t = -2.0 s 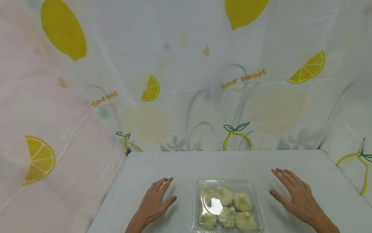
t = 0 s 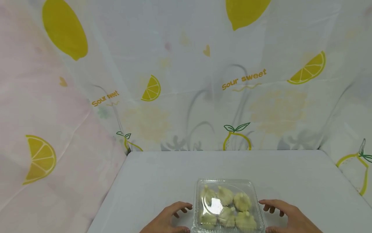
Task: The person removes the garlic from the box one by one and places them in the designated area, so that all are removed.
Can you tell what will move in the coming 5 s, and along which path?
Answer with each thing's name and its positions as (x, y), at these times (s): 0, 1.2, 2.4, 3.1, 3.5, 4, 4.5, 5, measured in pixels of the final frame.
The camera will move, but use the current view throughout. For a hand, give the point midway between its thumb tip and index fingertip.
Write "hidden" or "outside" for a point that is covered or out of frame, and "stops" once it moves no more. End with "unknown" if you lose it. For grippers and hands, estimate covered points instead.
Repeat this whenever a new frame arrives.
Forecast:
left hand: (187, 217) (189, 219) (190, 222) (191, 224) (191, 225) (191, 224) (191, 224) (192, 219)

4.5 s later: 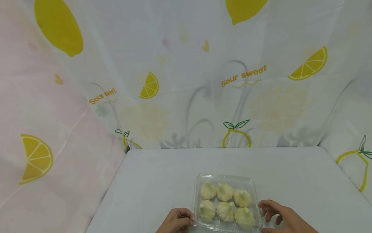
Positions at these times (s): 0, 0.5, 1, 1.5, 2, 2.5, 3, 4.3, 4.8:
clear plastic clamshell box: (226, 203) (226, 203) (226, 203) (226, 203) (227, 201) (226, 198) (225, 192) (225, 189) (225, 189)
left hand: (191, 223) (191, 217) (193, 216) (192, 212) (190, 197) (188, 177) (189, 165) (191, 168) (192, 169)

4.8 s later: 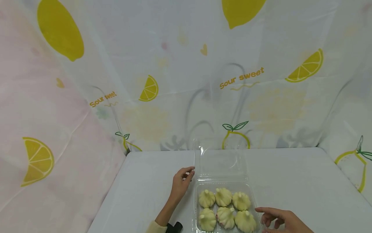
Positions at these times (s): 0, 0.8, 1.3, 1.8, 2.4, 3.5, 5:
left hand: (191, 171) (192, 172) (192, 175) (188, 183) (190, 203) (193, 211) (193, 210)
right hand: (257, 218) (257, 218) (257, 218) (257, 218) (257, 218) (256, 213) (243, 217)

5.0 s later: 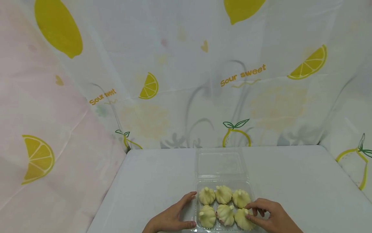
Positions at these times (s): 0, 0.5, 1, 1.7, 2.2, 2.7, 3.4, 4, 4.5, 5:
white garlic bulb: (245, 219) (248, 210) (259, 195) (267, 186) stops
right hand: (243, 214) (251, 205) (264, 191) (269, 182) (267, 182) (265, 183) (265, 181) (256, 186) (248, 193) (241, 199)

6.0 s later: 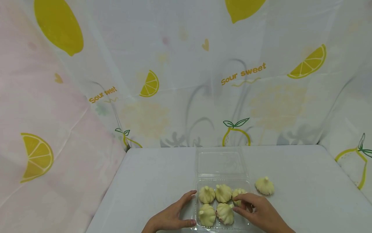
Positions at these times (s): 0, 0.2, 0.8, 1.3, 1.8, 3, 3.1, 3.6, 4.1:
white garlic bulb: (225, 214) (225, 214) (225, 214) (229, 215) (232, 212) (257, 192) (261, 190) (275, 184) (281, 183)
right hand: (230, 207) (229, 208) (228, 211) (228, 212) (232, 210) (263, 191) (267, 189) (281, 182) (285, 179)

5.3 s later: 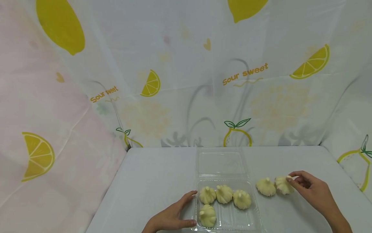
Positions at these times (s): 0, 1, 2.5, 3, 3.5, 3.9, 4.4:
right hand: (286, 178) (283, 181) (261, 188) (251, 193) (244, 198) (237, 201) (231, 205)

